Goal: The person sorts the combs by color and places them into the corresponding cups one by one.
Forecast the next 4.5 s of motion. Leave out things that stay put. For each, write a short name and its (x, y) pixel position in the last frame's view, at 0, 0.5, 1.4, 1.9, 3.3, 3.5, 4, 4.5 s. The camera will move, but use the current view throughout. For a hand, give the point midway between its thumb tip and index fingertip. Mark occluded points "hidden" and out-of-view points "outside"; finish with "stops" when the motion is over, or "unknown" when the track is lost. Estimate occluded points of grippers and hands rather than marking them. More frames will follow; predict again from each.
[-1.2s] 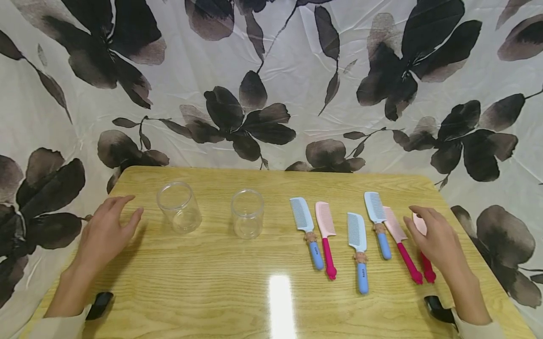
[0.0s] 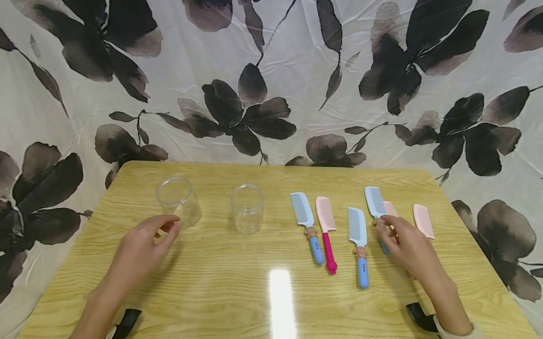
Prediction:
light blue comb with bear handle: (360, 245) (360, 245) (360, 245) (357, 244) (356, 236) (356, 232) (353, 222) (351, 205)
left hand: (175, 222) (206, 220) (232, 205) (240, 202) (247, 208) stops
right hand: (368, 224) (353, 228) (347, 227) (344, 225) (348, 217) (350, 214) (353, 208) (355, 195)

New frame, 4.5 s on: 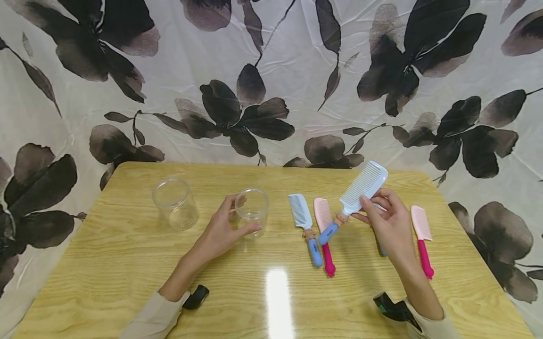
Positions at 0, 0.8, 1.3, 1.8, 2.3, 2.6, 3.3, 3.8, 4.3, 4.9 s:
light blue comb with bear handle: (350, 206) (334, 185) (319, 175) (298, 173) (280, 177) (273, 182) (260, 194) (254, 195) (249, 197) (249, 197)
right hand: (354, 197) (340, 177) (326, 168) (305, 166) (288, 170) (279, 174) (261, 185) (258, 187) (264, 189) (285, 196)

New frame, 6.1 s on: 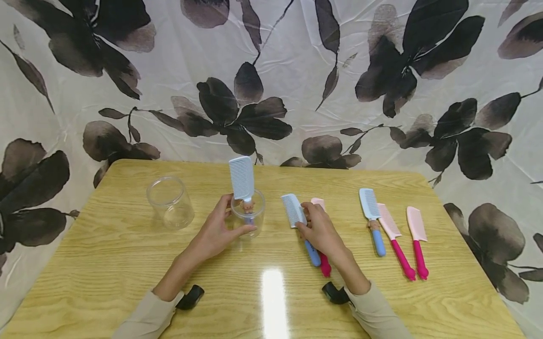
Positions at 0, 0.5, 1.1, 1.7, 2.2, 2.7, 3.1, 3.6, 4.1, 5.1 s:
light blue comb with bear handle: (301, 228) (299, 228) (299, 221) (299, 209) (302, 196) (308, 177) (304, 168) (278, 173) (259, 186) (247, 204)
right hand: (291, 213) (289, 212) (290, 207) (295, 199) (301, 188) (312, 171) (308, 162) (282, 166) (261, 176) (244, 193)

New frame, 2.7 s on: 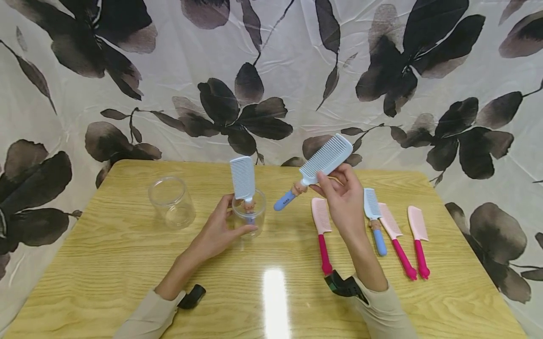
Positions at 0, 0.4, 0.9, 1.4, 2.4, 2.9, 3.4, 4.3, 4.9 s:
light blue comb with bear handle: (309, 177) (305, 168) (279, 173) (260, 186) (248, 204) stops
right hand: (312, 171) (309, 162) (283, 166) (262, 176) (244, 193) (242, 195) (246, 195) (267, 188) (293, 188)

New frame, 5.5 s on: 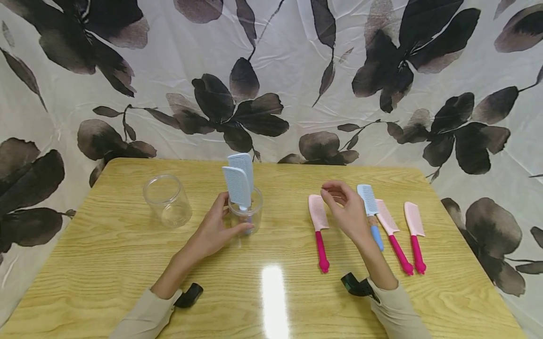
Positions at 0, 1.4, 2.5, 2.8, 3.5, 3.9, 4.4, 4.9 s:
light blue comb with bear handle: (372, 216) (372, 216) (372, 216) (371, 216) (371, 212) (370, 207) (362, 200) (353, 194)
right hand: (313, 189) (347, 193) (355, 207) (357, 209) (358, 203) (359, 196) (352, 193) (349, 187)

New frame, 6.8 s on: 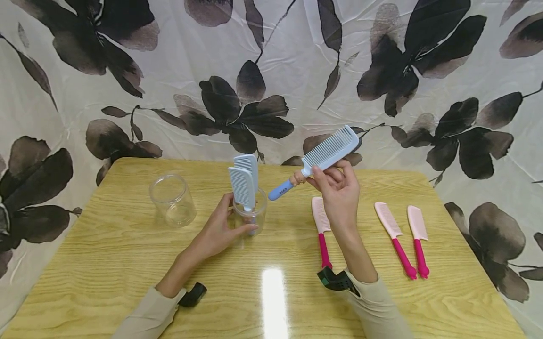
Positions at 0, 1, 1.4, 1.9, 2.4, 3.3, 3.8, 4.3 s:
light blue comb with bear handle: (311, 168) (270, 176) (261, 185) (257, 198) stops
left hand: (242, 209) (242, 209) (242, 209) (242, 208) (243, 208) (234, 212) (215, 218) (193, 219)
right hand: (310, 166) (266, 172) (254, 178) (251, 189) (262, 192) (295, 199) (308, 208) (316, 215)

